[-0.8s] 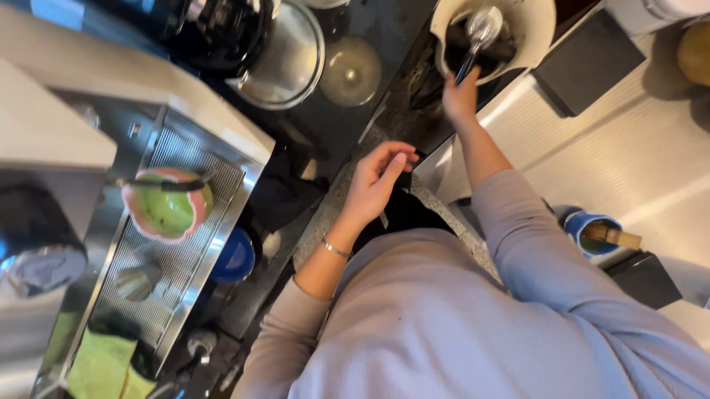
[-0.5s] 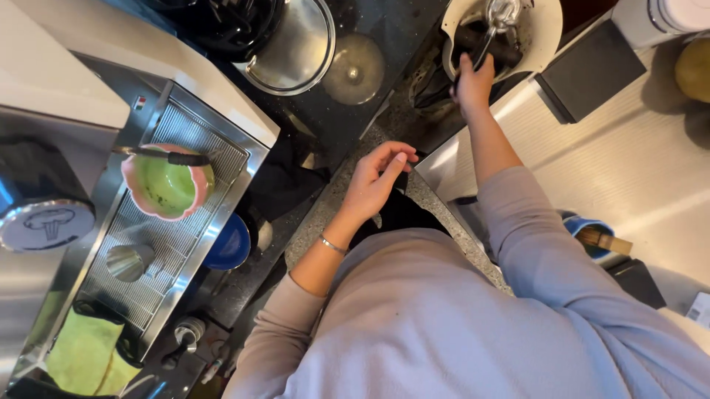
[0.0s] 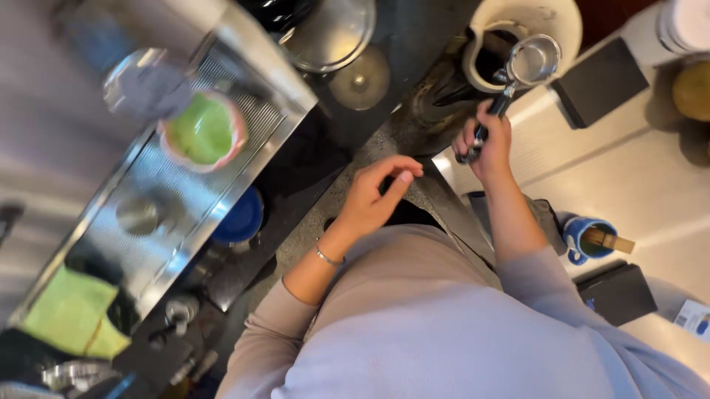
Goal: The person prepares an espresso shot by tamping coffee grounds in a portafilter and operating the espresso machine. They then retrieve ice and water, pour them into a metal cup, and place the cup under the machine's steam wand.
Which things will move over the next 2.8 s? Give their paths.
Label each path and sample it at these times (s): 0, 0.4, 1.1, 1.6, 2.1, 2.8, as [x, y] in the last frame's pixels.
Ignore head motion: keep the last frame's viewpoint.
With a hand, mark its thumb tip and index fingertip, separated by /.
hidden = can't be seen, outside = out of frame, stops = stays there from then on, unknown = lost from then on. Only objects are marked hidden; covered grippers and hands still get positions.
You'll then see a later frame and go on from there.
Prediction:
steel portafilter with black handle: [511, 86] [355, 192] [150, 246] [150, 233] [155, 209] [137, 252]
left hand: [407, 169]/[415, 164] [119, 334]/[34, 330] [125, 303]/[34, 298] [117, 316]/[21, 308] [133, 302]/[33, 295] [127, 307]/[29, 307]
right hand: [487, 112]/[484, 112] [372, 228]/[362, 215] [172, 268]/[161, 254] [170, 237]/[179, 254] [200, 235]/[182, 209] [144, 262]/[140, 258]

